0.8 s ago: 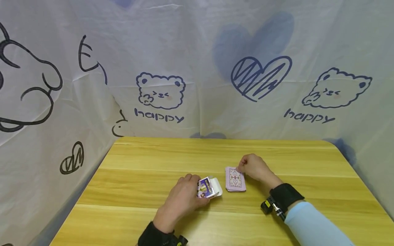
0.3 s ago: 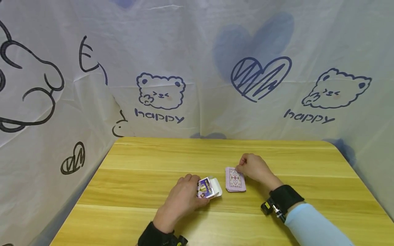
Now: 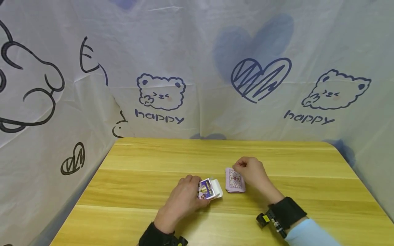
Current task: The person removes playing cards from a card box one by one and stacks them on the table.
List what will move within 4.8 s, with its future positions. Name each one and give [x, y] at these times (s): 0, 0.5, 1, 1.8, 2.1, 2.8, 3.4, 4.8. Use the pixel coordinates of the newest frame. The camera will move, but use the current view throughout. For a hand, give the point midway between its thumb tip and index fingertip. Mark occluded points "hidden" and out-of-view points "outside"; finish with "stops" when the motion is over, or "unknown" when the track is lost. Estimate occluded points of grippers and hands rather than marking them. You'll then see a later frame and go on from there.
pink-backed playing card: hidden hidden hidden [220, 185] [217, 182] [230, 170] [237, 177] [235, 180]
right hand: [231, 165] [217, 185] [216, 190] [222, 184] [223, 185] [238, 164] [238, 165] [235, 167]

